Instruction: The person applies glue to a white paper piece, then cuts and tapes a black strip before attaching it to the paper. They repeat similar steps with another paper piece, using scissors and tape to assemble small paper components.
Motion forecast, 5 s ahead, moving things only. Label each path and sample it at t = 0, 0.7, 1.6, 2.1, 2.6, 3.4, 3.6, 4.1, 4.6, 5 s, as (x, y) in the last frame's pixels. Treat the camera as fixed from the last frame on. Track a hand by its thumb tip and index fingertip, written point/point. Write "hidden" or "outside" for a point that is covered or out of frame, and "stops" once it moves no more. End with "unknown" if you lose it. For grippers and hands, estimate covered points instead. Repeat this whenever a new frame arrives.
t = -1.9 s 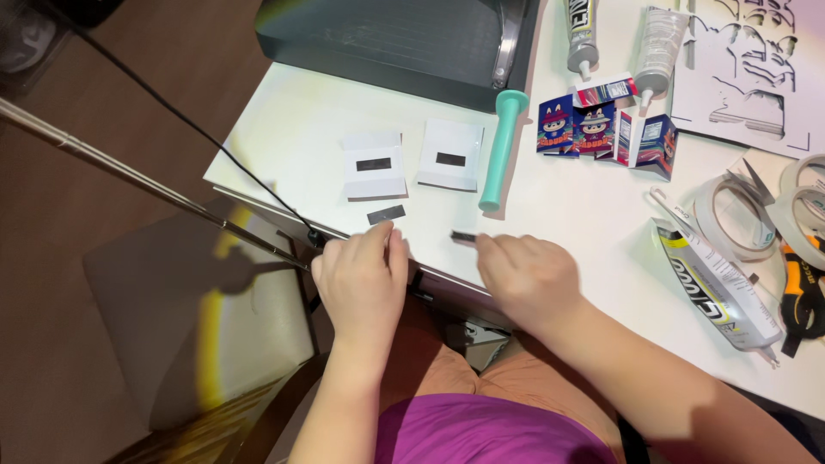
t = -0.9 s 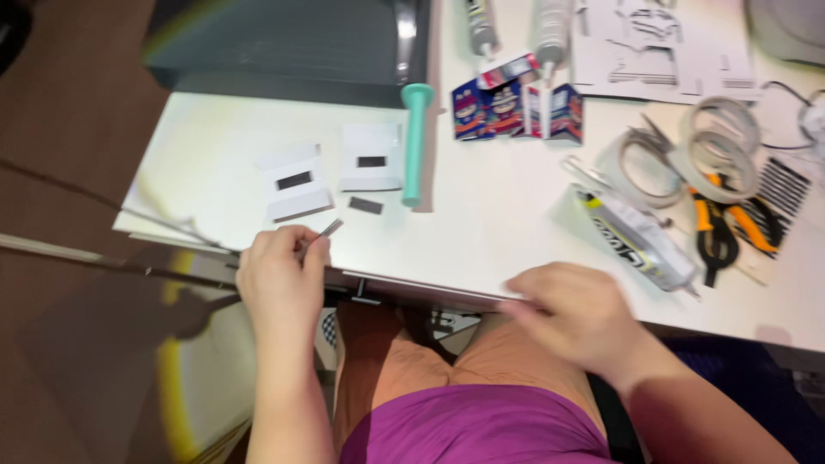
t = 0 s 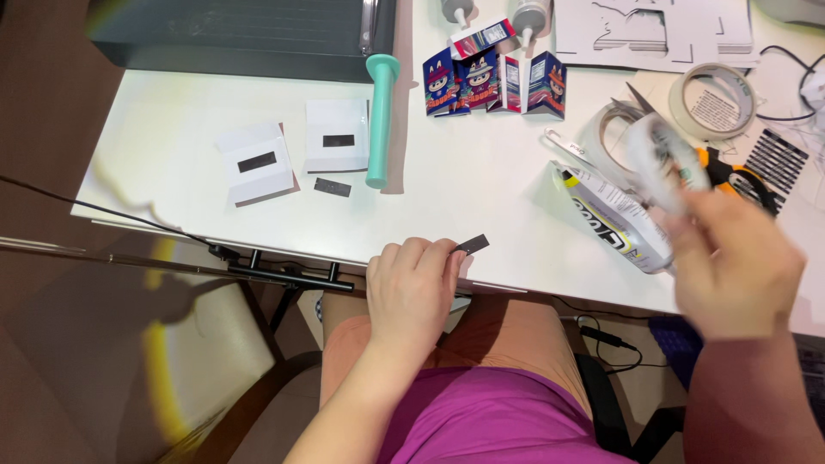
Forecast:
small black magnetic strip: (472, 245) (467, 249) (467, 249) (464, 251) (460, 253) (461, 253) (460, 252) (480, 274) (486, 286) (467, 286)
roll of white double-sided tape: (669, 161) (539, 258) (548, 220) (525, 213) (522, 215) (521, 216) (515, 215) (560, 243) (567, 250) (526, 232)
left hand: (459, 253)/(449, 248) (501, 286)/(488, 274) (436, 277)/(422, 245) (434, 280)/(447, 267) (439, 275)/(451, 260) (445, 261)/(447, 264) (445, 261)/(449, 265) (497, 292)/(485, 266) (491, 290)/(495, 280) (462, 292)/(466, 277)
right hand: (667, 217)/(683, 196) (547, 331)/(598, 359) (491, 250)/(502, 236) (476, 241)/(482, 229) (477, 242)/(479, 232) (489, 244)/(491, 231) (485, 245)/(487, 231) (498, 267)/(507, 247) (492, 279)/(507, 254) (518, 238)/(490, 238)

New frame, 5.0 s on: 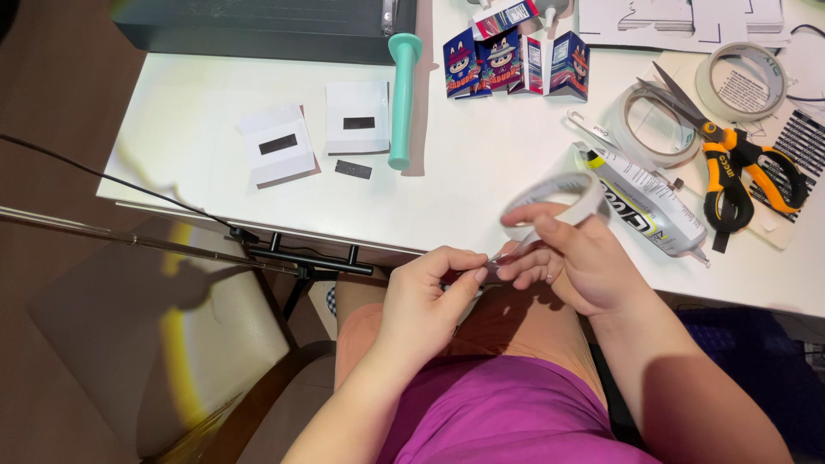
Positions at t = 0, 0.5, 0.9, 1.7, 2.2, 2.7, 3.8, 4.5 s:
small black magnetic strip: (487, 266) (480, 262) (473, 268) (468, 261) (453, 247) stops
roll of white double-sided tape: (552, 206) (504, 190) stops
orange and black scissors: (717, 137) (717, 137) (712, 138) (605, 298) (524, 320) (511, 306) stops
left hand: (481, 272)/(486, 257) (466, 272)/(483, 264) (475, 279)/(471, 254) (460, 266)/(453, 253) (446, 254)/(440, 245) stops
right hand: (538, 218)/(509, 220) (548, 235)/(581, 188) (746, 193)/(740, 140) (622, 257)/(581, 301) (541, 374)/(516, 305) (525, 362)/(502, 290) (532, 361)/(501, 286) (528, 363)/(492, 286)

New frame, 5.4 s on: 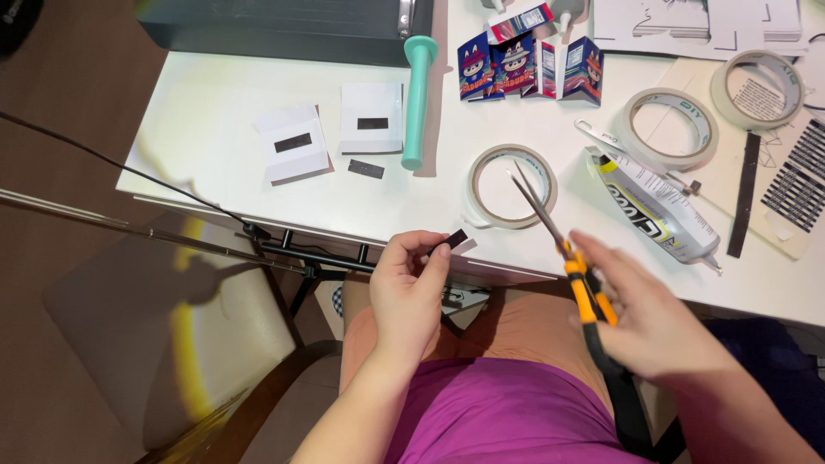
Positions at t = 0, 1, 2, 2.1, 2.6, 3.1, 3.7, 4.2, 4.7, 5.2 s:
small black magnetic strip: (452, 241) (471, 237) (471, 240) (471, 240) (465, 243) (471, 234) stops
orange and black scissors: (572, 262) (517, 150) stops
folded white paper with printed back: (293, 143) (293, 143) (293, 143) (293, 143) (293, 143) (293, 143) (287, 143) (440, 279) (513, 364) (542, 299)
left hand: (445, 249)/(440, 240) (456, 254)/(467, 235) (452, 265)/(460, 248) (450, 260)/(460, 247) (449, 260)/(459, 249) (386, 242)/(382, 236) (281, 178)/(281, 166) (382, 288)/(388, 287) (456, 320)/(473, 332) (519, 333)/(522, 289)
right hand: (575, 323)/(573, 234) (530, 205)/(521, 158) (473, 267)/(466, 239) (475, 266)/(469, 240) (486, 258)/(479, 242) (491, 232)/(490, 227) (505, 243)/(497, 242) (527, 278)/(539, 247) (567, 385)/(550, 364) (549, 328)/(533, 328)

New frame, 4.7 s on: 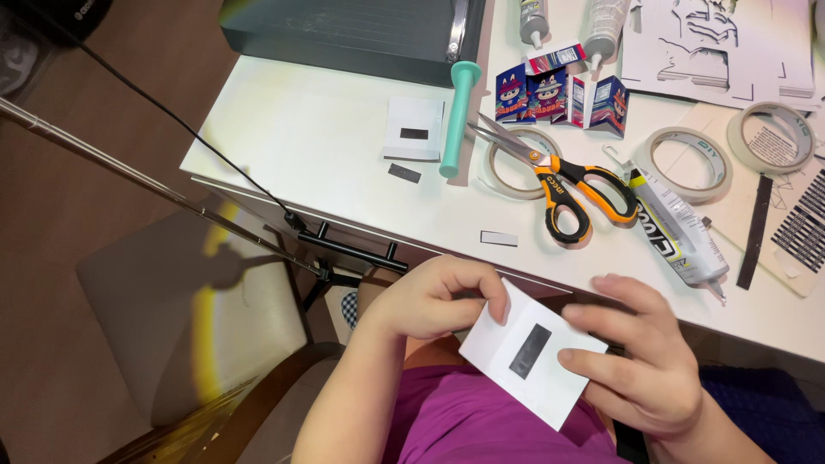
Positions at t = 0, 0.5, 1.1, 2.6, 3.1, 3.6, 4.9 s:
folded white paper with printed back: (531, 352) (561, 298) (535, 300) (527, 309) (543, 339) (544, 344) (531, 326)
left hand: (480, 310)/(497, 320) (538, 326)/(543, 289) (524, 311)/(525, 286) (533, 323)/(539, 299) (551, 343)/(558, 323) (550, 343)/(559, 333) (528, 348)/(517, 277)
right hand: (580, 375)/(566, 356) (566, 325)/(550, 326) (558, 352)/(560, 336) (554, 344)/(542, 325) (558, 331)/(552, 307) (558, 327)/(555, 316) (556, 313)/(556, 305)

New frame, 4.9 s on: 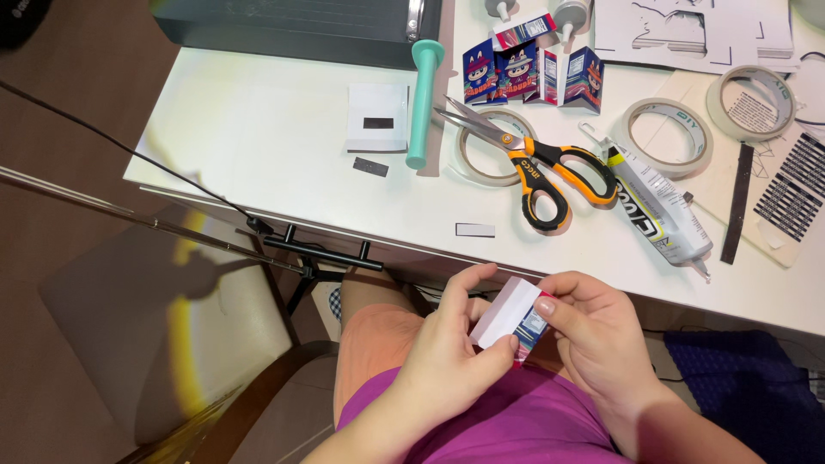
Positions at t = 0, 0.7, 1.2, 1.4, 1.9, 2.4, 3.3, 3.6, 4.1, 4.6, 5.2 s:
roll of white double-sided tape: (495, 146) (495, 146) (495, 146) (495, 146) (495, 146) (491, 145) (521, 148) (559, 209) (519, 300) (515, 321) (442, 326)
orange and black scissors: (518, 148) (518, 148) (518, 148) (518, 148) (518, 148) (518, 147) (560, 155) (589, 217) (551, 292) (596, 251) (566, 206)
folded white paper with printed back: (513, 320) (493, 319) (489, 314) (487, 314) (451, 294) (426, 257) (421, 216) stops
left hand: (510, 345)/(495, 269) (479, 324)/(465, 270) (472, 317)/(459, 269) (471, 318)/(459, 269) (438, 302)/(425, 261) (411, 270)/(399, 247) (400, 258)/(407, 275) (496, 295)/(500, 275) (520, 311)/(509, 277) (501, 336)/(494, 277) (447, 334)/(466, 308)
right hand: (539, 303)/(539, 294) (535, 299)/(523, 299) (537, 300)/(530, 308) (531, 287)/(521, 291) (507, 234)/(509, 221) (506, 195)/(499, 173) (530, 187)/(539, 176) (555, 249)/(565, 233) (544, 325)/(525, 293) (586, 263)/(575, 238) (535, 239)/(538, 222)

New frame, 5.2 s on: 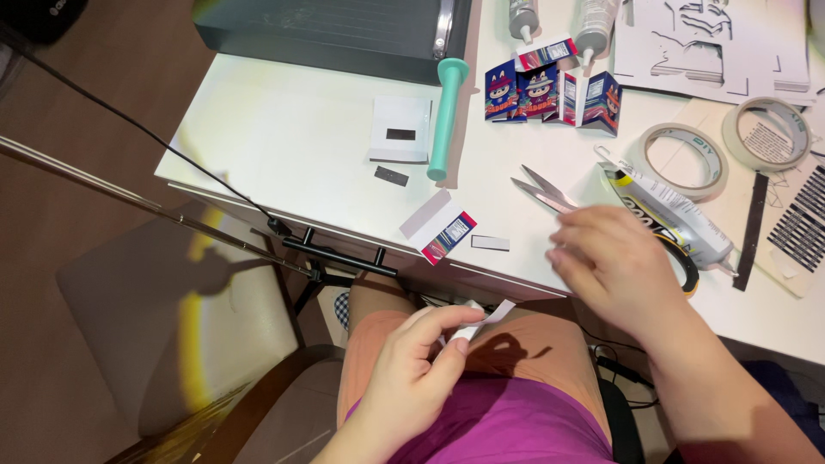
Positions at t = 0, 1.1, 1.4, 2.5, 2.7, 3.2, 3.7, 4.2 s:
roll of white double-sided tape: (458, 333) (396, 320) (409, 324) (451, 341) (455, 330) (417, 335) (433, 306) (424, 303)
orange and black scissors: (583, 219) (583, 219) (583, 219) (595, 228) (606, 231) stops
left hand: (461, 341)/(481, 317) (419, 310)/(419, 305) (433, 323)/(428, 302) (475, 337)/(488, 311) (465, 326)/(475, 300) (435, 326)/(443, 303) (441, 314)/(446, 301) (436, 298)/(436, 287)
right hand: (550, 253)/(554, 237) (499, 262)/(494, 264) (508, 267)/(503, 272) (598, 270)/(600, 241) (599, 270)/(604, 240) (521, 292)/(514, 259) (501, 258)/(498, 233) (488, 226)/(486, 210)

